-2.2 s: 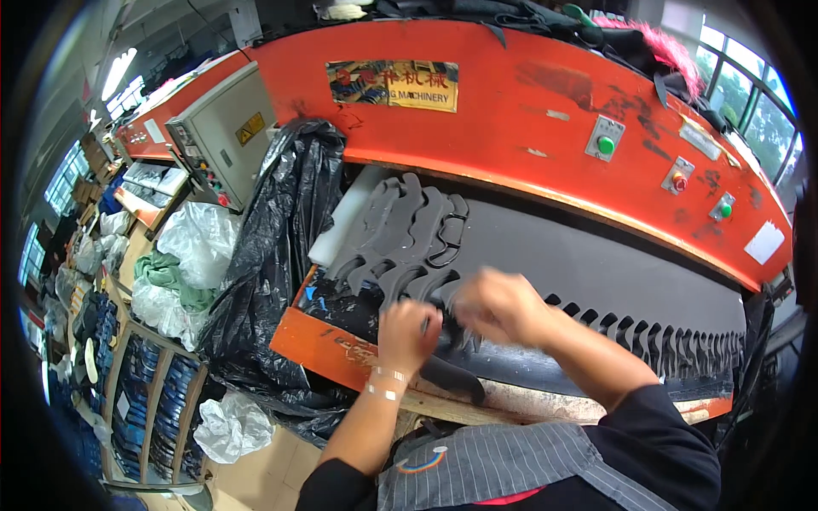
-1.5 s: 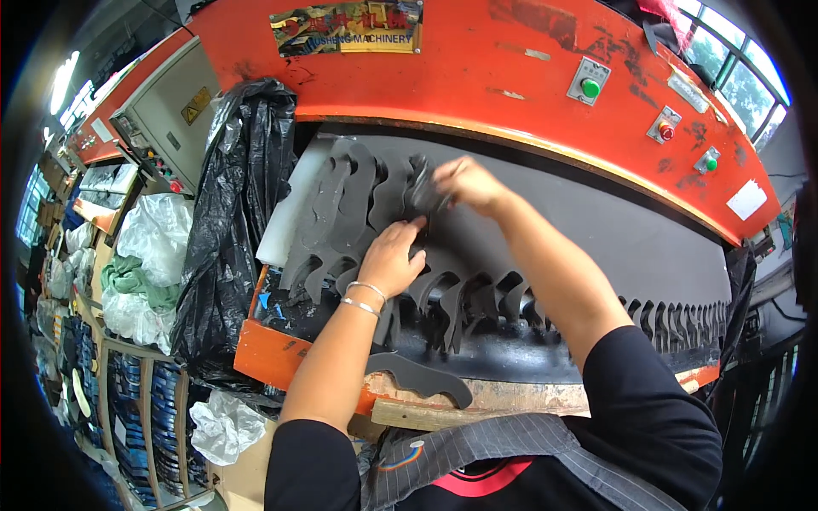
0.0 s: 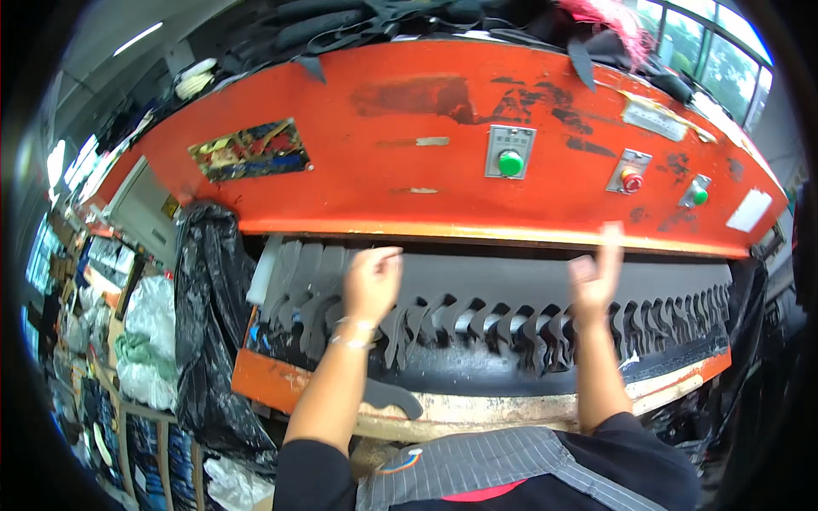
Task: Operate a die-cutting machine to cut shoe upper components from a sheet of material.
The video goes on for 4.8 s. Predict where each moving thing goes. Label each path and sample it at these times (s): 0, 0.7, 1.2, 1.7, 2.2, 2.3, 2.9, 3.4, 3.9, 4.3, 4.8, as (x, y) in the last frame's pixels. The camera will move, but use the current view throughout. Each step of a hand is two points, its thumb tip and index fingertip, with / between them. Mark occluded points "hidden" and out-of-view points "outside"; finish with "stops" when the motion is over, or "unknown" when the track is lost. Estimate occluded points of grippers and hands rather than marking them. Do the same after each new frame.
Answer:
wavy metal cutting die: hidden hidden hidden hidden hidden hidden (397, 188) (380, 172) (398, 177) (397, 172) (453, 120)
sliding press tray with orange edge: (483, 370) (483, 370) (499, 350) (540, 326) (549, 324) (537, 324) (479, 367) stops
left hand: (396, 257)/(396, 252) (483, 381)/(440, 404) unknown
right hand: (571, 261)/(609, 226) (678, 267)/(690, 259) (429, 417)/(441, 398) (438, 399)/(456, 374) (438, 397)/(457, 374) (437, 401)/(456, 381) (405, 236)/(408, 227) (407, 204)/(401, 205) (432, 257)/(434, 232) (411, 277)/(434, 233) (481, 278)/(502, 217)

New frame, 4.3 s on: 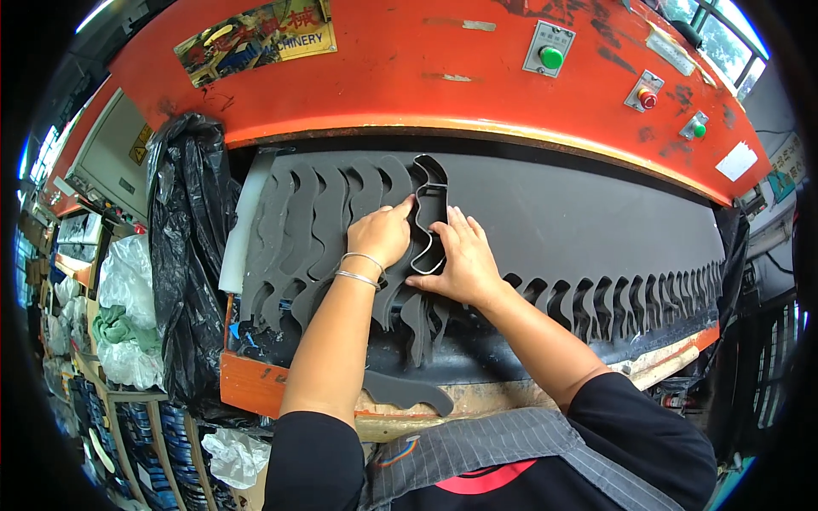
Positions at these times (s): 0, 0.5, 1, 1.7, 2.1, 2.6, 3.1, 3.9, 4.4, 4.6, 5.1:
wavy metal cutting die: (428, 215) (591, 231) (591, 231) (591, 231) (591, 231) (591, 231) (591, 231) (420, 185) (450, 196) (447, 193) (468, 218)
sliding press tray with orange edge: (479, 358) (479, 358) (479, 358) (479, 358) (500, 272) (507, 255) (503, 287) (474, 334) stops
left hand: (399, 220)/(411, 199) (399, 204)/(397, 186) (584, 152)/(564, 167) (445, 349)/(433, 352) (480, 343)/(465, 337) (486, 327)/(463, 321) (488, 360)/(462, 353) (430, 234)/(411, 198) (420, 204)/(427, 190) (418, 203)/(425, 187) (423, 203)/(419, 185)
right hand: (416, 281)/(436, 224) (504, 293)/(530, 222) (729, 177)/(738, 177) unknown

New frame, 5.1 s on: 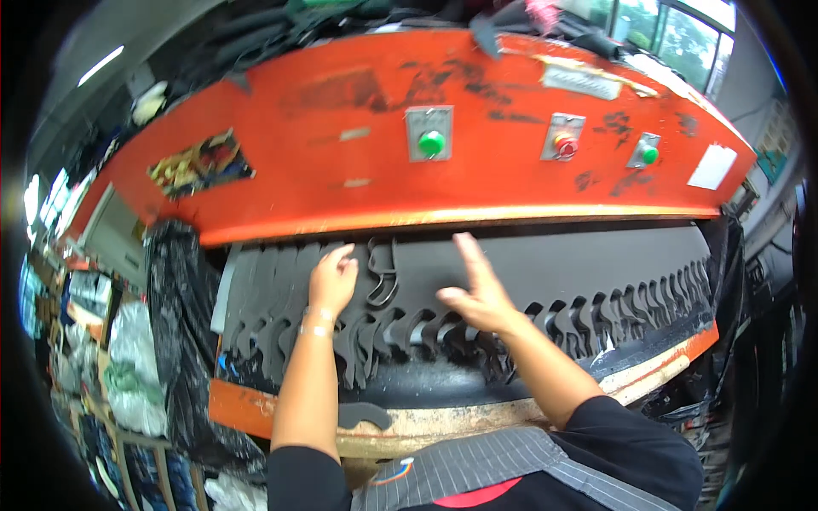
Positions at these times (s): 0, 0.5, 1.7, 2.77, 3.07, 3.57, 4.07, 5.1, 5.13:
wavy metal cutting die: (382, 271) (382, 271) (382, 271) (382, 271) (383, 257) (380, 201) (412, 261) hidden hidden
sliding press tray with orange edge: (460, 381) (460, 381) (445, 333) (443, 400) stops
left hand: (362, 261)/(360, 246) (471, 187)/(459, 205) unknown
right hand: (450, 290)/(468, 232) (666, 162)/(688, 161) (458, 421)/(480, 400) (441, 388)/(436, 374) (401, 288)/(400, 272) (398, 223)/(397, 222) (414, 326)/(423, 267) (695, 151)/(710, 147) (691, 152)/(708, 148)

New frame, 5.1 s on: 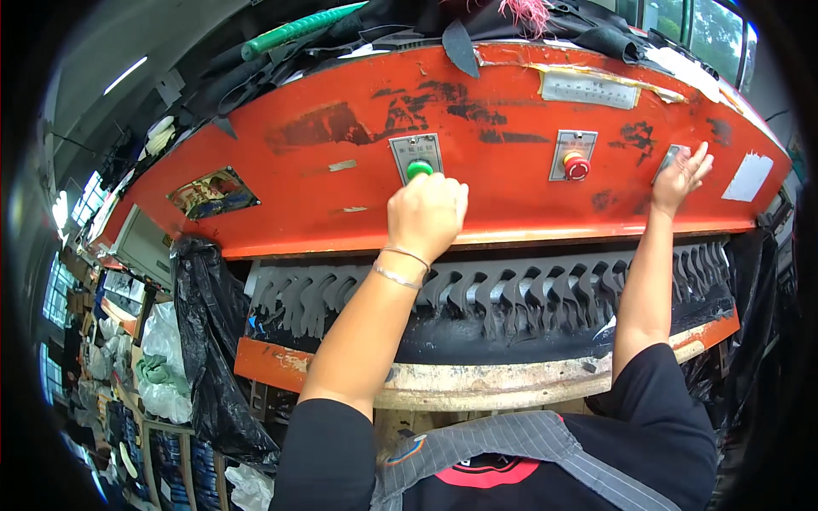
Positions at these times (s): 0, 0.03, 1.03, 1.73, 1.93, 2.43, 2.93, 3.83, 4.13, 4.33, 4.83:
wavy metal cutting die: hidden hidden hidden hidden (417, 243) (414, 234) (424, 199) (441, 234) (437, 246) stops
sliding press tray with orange edge: (479, 345) (479, 345) (454, 349) (486, 322) (487, 327) (476, 354) stops
left hand: (460, 190)/(448, 203) (461, 197)/(446, 211) (502, 389)/(492, 378) (466, 369)/(458, 367) (462, 383)/(455, 383) (419, 278)/(404, 266) (430, 251)/(424, 237) (421, 238)/(431, 223) (409, 245)/(400, 223) (424, 198)/(421, 187) (465, 310)/(454, 320)
right hand: (686, 156)/(705, 151) (683, 156)/(703, 152) (536, 407)/(526, 379) (514, 383)/(525, 363) (515, 404)/(524, 383) (426, 262)/(430, 250) (436, 215)/(430, 213) (435, 280)/(448, 237) (482, 294)/(501, 238) (663, 195)/(684, 177) (558, 263)/(581, 233)

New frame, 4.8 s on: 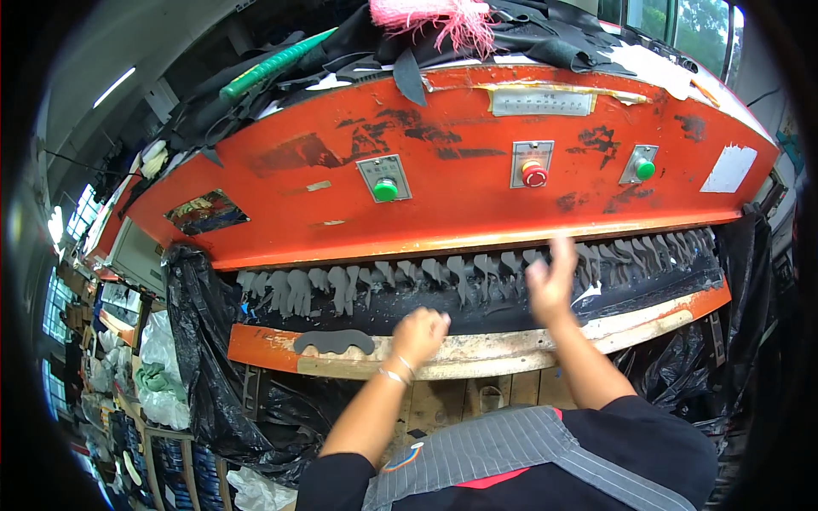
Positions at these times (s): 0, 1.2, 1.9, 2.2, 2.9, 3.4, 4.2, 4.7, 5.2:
wavy metal cutting die: (420, 256) (420, 256) (420, 256) (414, 264) (438, 269) (436, 269) (447, 297) hidden hidden
sliding press tray with orange edge: (476, 319) (480, 310) (461, 383) (461, 383) (461, 383) (461, 383) (461, 383) (461, 383) (552, 329)
wavy gray cut piece: (334, 341) (334, 341) (334, 341) (334, 341) (334, 341) (334, 341) (334, 341) (388, 365) (399, 329)
left hand: (448, 316)/(438, 325) (432, 348)/(423, 344) (425, 304)/(417, 300) (418, 298)/(406, 287) (421, 274)/(429, 260) (421, 273)/(431, 256) (413, 208)/(404, 219) (397, 367)/(381, 336) (372, 346)/(355, 340)
right hand: (535, 269)/(557, 238) (518, 366)/(524, 343) (480, 327)/(482, 313) (424, 276)/(427, 269) (448, 284)/(444, 275) (435, 317)/(448, 273) (656, 173)/(679, 160) (478, 369)/(480, 339) (429, 403)/(413, 380)

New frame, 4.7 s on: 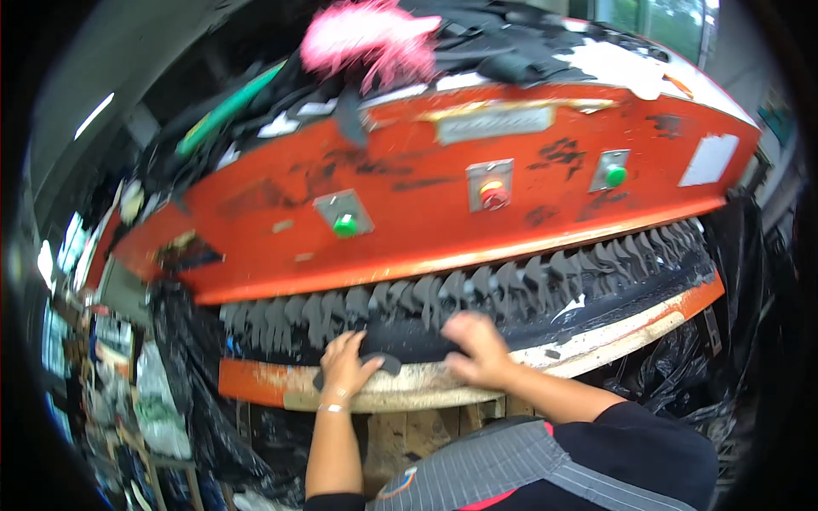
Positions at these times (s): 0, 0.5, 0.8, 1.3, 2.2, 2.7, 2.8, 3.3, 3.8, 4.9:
wavy metal cutting die: hidden hidden hidden hidden (411, 259) (432, 227) (440, 241) (443, 252) (437, 262) hidden
sliding press tray with orange edge: (467, 332) (539, 314) (556, 298) (500, 317) (461, 355) (461, 355) (461, 355) (461, 355) (461, 355) (498, 296)
wavy gray cut piece: (364, 363) (368, 328) (436, 335) (427, 369) stops
left hand: (380, 365)/(362, 337) (353, 347)/(336, 343) (412, 347)/(398, 346) (414, 354)/(406, 356) (422, 297)/(409, 287) (434, 268)/(430, 258) (428, 261)/(431, 256) (421, 264)/(430, 250) (409, 256)/(404, 242) (443, 334)/(435, 335)
right hand: (453, 361)/(451, 332) (411, 398)/(393, 376) (447, 381)/(435, 356) (482, 369)/(488, 348) (428, 276)/(431, 267) (443, 241)/(437, 241) (452, 259)/(446, 255) (444, 303)/(450, 255) (470, 258)/(487, 208) (582, 293)/(589, 271)

